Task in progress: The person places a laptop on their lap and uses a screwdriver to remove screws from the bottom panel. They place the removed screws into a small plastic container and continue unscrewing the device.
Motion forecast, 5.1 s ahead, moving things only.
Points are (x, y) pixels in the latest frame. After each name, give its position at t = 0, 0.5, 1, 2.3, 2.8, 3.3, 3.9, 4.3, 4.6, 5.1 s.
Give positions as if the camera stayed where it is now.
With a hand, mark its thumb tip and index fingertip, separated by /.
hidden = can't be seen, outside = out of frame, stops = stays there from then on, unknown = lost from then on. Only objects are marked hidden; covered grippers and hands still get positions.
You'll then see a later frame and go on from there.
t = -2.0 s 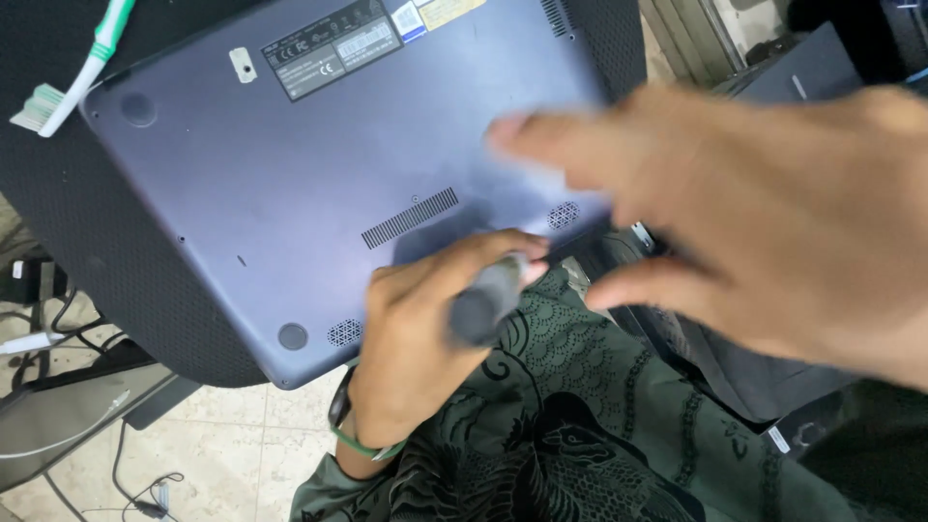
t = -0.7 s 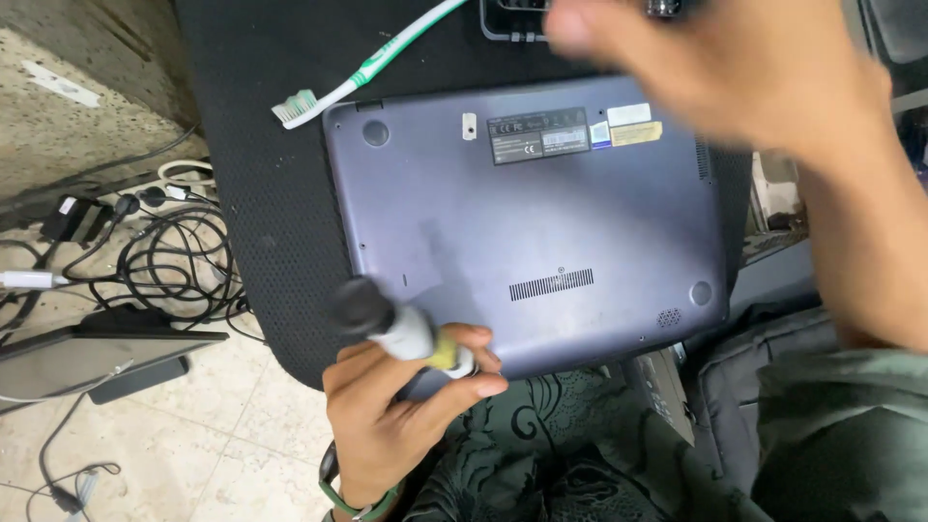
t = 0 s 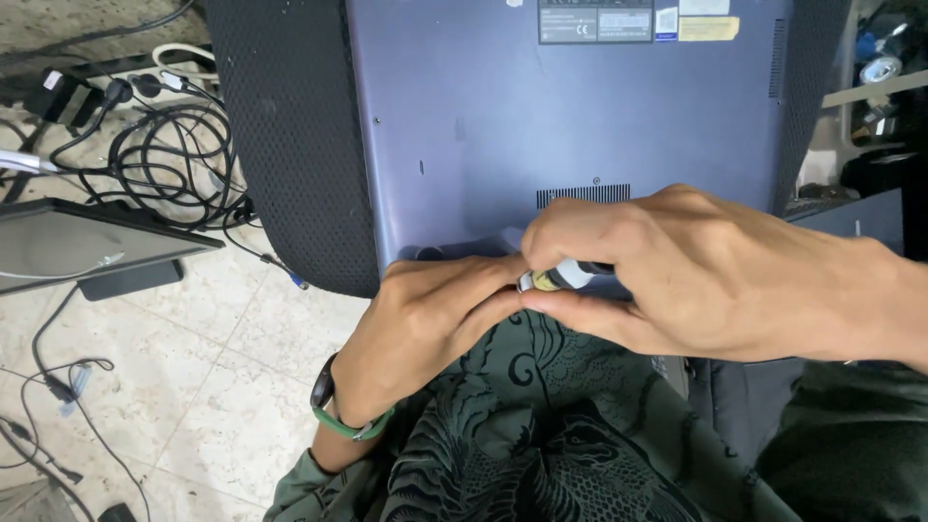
precision screwdriver with yellow tape: (554, 277) (564, 295) hidden (351, 299) (234, 285) (320, 285) (357, 302) (379, 313) (384, 320) (392, 332)
left hand: (528, 302)/(526, 261) (533, 313)/(546, 267) (529, 334)/(544, 289) (478, 319)/(470, 286) (418, 277)/(393, 252) (368, 305)/(381, 268) (385, 315)/(354, 317) (404, 319)/(377, 292) (394, 334)/(378, 270) (374, 379)/(383, 322)
right hand: (538, 312)/(548, 239) (534, 320)/(596, 267) (644, 355)/(532, 323) (568, 289)/(534, 219) outside/(599, 23) outside (378, 299)/(284, 320) (378, 319)/(340, 318) (357, 373)/(401, 292) (435, 332)/(425, 315)

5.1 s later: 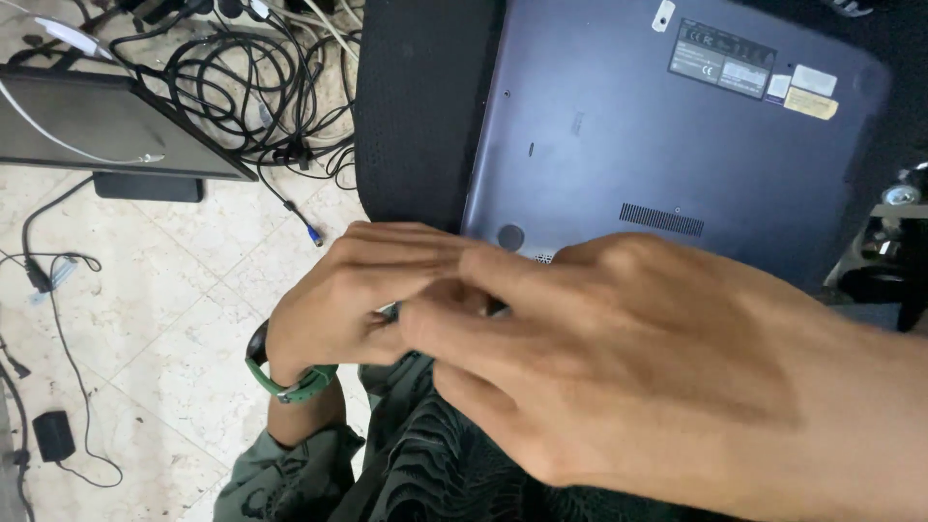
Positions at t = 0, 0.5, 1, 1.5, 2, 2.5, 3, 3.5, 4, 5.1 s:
precision screwdriver with yellow tape: (486, 281) (487, 294) (489, 276) (278, 287) (300, 228) (625, 146) (823, 182) (773, 223) (738, 244) (783, 202)
left hand: (467, 318)/(479, 270) (468, 299)/(477, 253) (472, 286)/(479, 260) (433, 276)/(414, 251) (506, 253)/(479, 199) (640, 194)/(647, 139) (720, 219)/(735, 200) (711, 233)/(733, 214) (735, 239)/(775, 224) (709, 224)/(685, 208)
right hand: (535, 290)/(527, 272) (523, 322)/(506, 290) (517, 329)/(490, 281) (516, 288)/(495, 226) (724, 24)/(719, 23) (920, 267)/(824, 8) (817, 212)/(918, 123) (776, 242)/(826, 220) (753, 288)/(761, 197) (825, 211)/(804, 169)

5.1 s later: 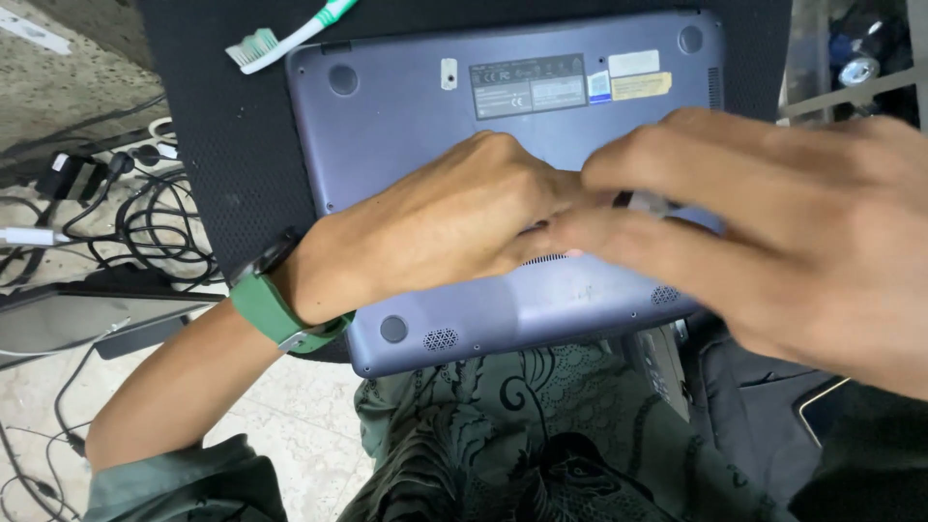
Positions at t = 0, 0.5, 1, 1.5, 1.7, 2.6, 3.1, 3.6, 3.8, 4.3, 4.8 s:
precision screwdriver with yellow tape: (631, 202) (453, 13) outside outside outside outside outside outside stops
blue-gray laptop: (522, 188) (522, 188) (522, 188) (522, 188) (522, 188) (522, 188) (522, 188) (522, 188) (519, 169) (504, 209) (539, 225)
left hand: (565, 251)/(537, 243) (534, 134)/(512, 68) outside outside outside (469, 34)/outside outside (269, 192)/(264, 173) (321, 280)/(308, 250) (312, 346)/(299, 305) (153, 451)/(130, 368)
right hand: (643, 221)/(602, 191) (559, 248)/(548, 233) (562, 236)/(582, 247) outside outside outside outside (749, 168)/(753, 137) (730, 252)/(748, 213) (691, 299)/(737, 234) (858, 346)/(858, 232)

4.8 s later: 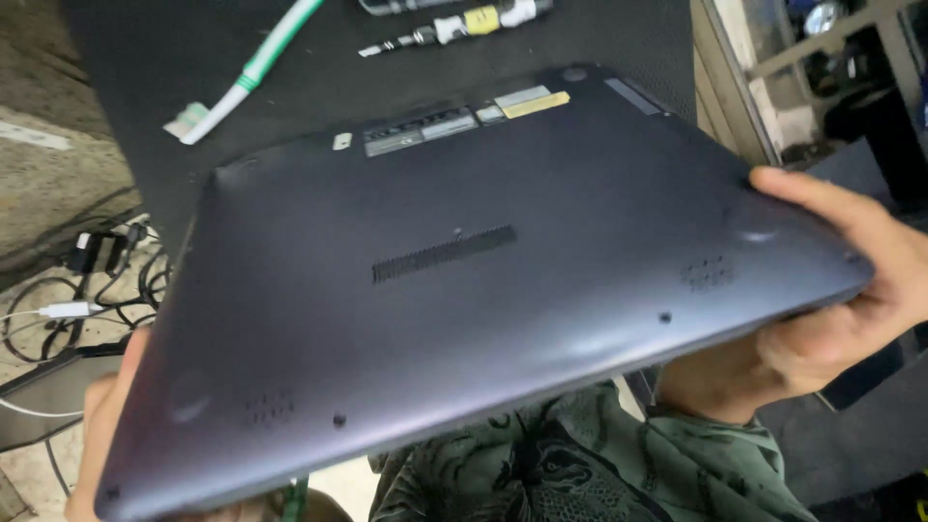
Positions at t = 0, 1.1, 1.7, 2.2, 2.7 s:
blue-gray laptop: (442, 239) (351, 354) (452, 260) (440, 272) (440, 272)
screwdriver bit case with clear lid: (410, 4) (410, 4) (410, 4) (410, 4) outside
left hand: (123, 477)/(106, 411) outside/(74, 500) (384, 419)/(392, 395) (298, 18)/outside outside
right hand: (780, 308)/(760, 198) outside/(555, 459) (630, 286)/(607, 278) outside outside

